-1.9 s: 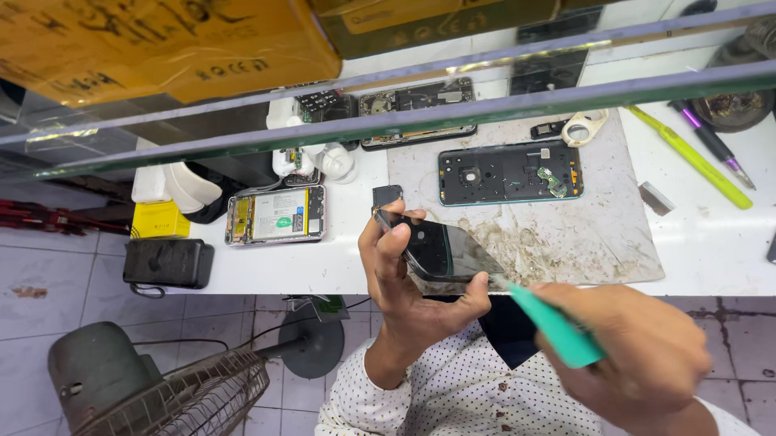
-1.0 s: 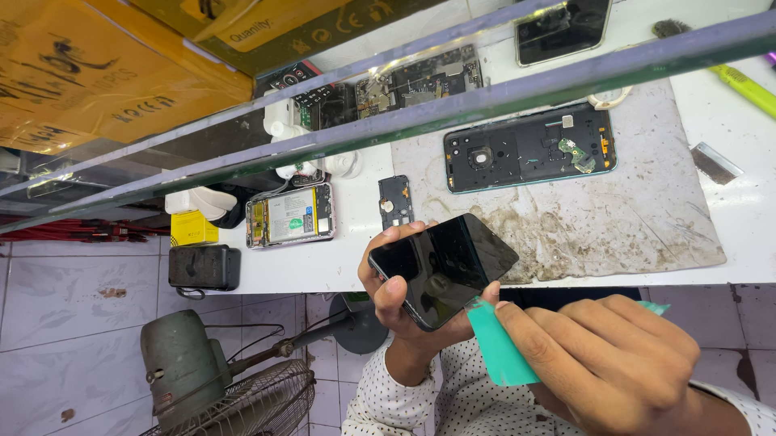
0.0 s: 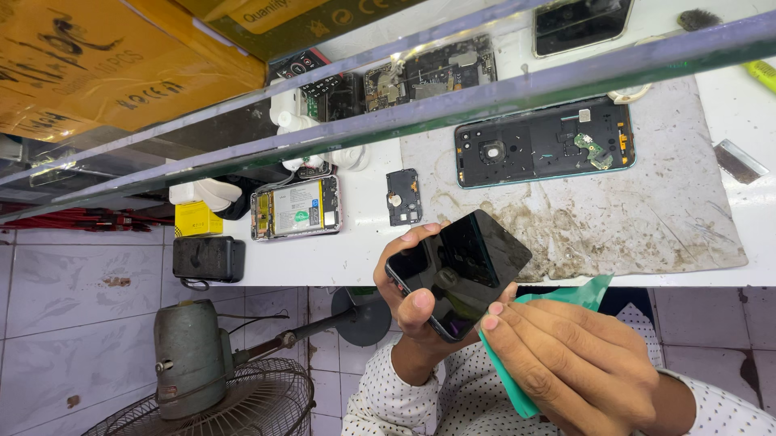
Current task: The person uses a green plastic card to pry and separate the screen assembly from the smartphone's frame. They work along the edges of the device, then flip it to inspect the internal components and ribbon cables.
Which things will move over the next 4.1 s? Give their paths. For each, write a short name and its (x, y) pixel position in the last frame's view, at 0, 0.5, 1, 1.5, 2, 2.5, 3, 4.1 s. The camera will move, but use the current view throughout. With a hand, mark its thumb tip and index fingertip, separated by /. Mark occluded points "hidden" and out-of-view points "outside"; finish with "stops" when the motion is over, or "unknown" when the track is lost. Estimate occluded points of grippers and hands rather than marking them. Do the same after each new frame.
green plastic card: (546, 327) (544, 331) (535, 365) (552, 343) (545, 344) (539, 340) (541, 357) (724, 239)
black smartphone frame: (458, 276) (460, 276) (457, 276) (460, 277) (459, 275) (460, 272) (454, 272) (495, 331)
smartphone screen assembly: (460, 272) (461, 272) (459, 272) (463, 273) (461, 271) (461, 268) (457, 268) (503, 331)
left hand: (518, 291)/(432, 291) (519, 288)/(436, 291) (517, 285)/(432, 290) (522, 293)/(438, 293) (521, 284)/(435, 292) (520, 283)/(432, 288) (519, 289)/(421, 281) (526, 393)/(444, 324)
right hand: (496, 332)/(488, 314) (492, 337)/(490, 318) (489, 343)/(488, 311) (494, 341)/(489, 313) (489, 348)/(483, 322) (482, 353)/(478, 320) (515, 303)/(509, 288) (544, 381)/(532, 277)

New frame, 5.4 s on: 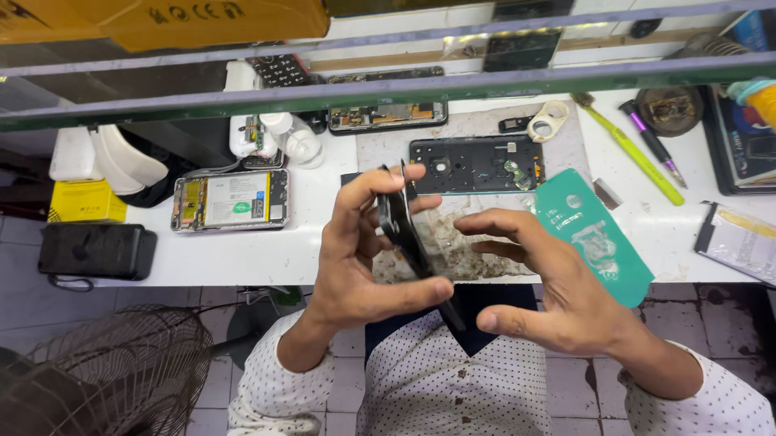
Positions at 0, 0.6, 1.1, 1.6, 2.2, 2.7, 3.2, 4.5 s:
green plastic card: (592, 237) (571, 233) (591, 260) (516, 316) (484, 313) (484, 313) (591, 262) (587, 235)
black smartphone frame: (410, 245) (401, 240) (432, 252) (439, 258) (429, 266) (433, 269) (430, 264) (388, 251)
smartphone screen assembly: (421, 240) (416, 233) (444, 242) (450, 243) (443, 249) (448, 256) (444, 252) (399, 244)
left hand: (441, 294)/(400, 188) (447, 259)/(391, 214) (472, 278)/(432, 232) (484, 285)/(439, 241) (478, 284)/(428, 245) (480, 294)/(436, 253) (479, 284)/(425, 242) (417, 276)/(338, 208)
right hand: (476, 321)/(466, 219) (536, 266)/(595, 196) (589, 247)/(605, 246) (493, 313)/(496, 288) (476, 317)/(474, 278) (477, 312)/(475, 279) (552, 247)/(564, 230) (524, 83)/(543, 66)

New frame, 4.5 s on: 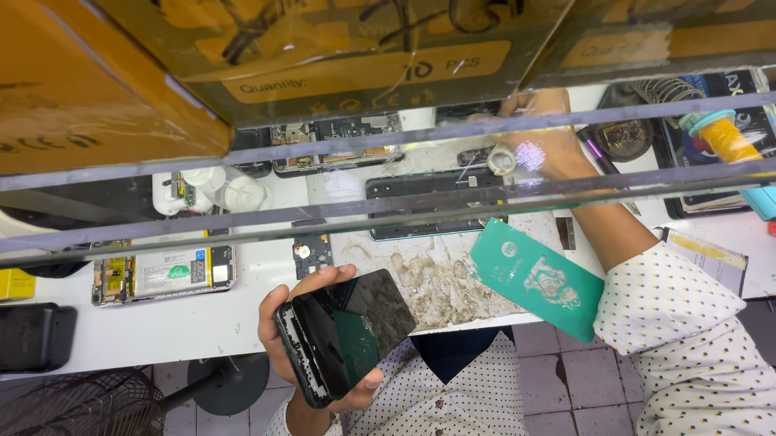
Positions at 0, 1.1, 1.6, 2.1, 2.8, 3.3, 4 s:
black smartphone frame: (339, 337) (342, 329) (354, 338) (364, 411) (373, 357) (358, 349) (316, 398)
smartphone screen assembly: (352, 327) (354, 321) (361, 330) (435, 360) (452, 326) (461, 316) (519, 344)
left hand: (374, 364)/(276, 288) (377, 349)/(274, 281) (393, 384)/(327, 281) outside/(348, 347) (402, 404)/(346, 304) (391, 399)/(335, 300) outside/(281, 341)
right hand: (476, 116)/(494, 99) (478, 128)/(491, 106) (455, 313)/(423, 215) (420, 390)/(407, 310) (428, 374)/(407, 285) (430, 366)/(412, 277) (457, 380)/(466, 285)

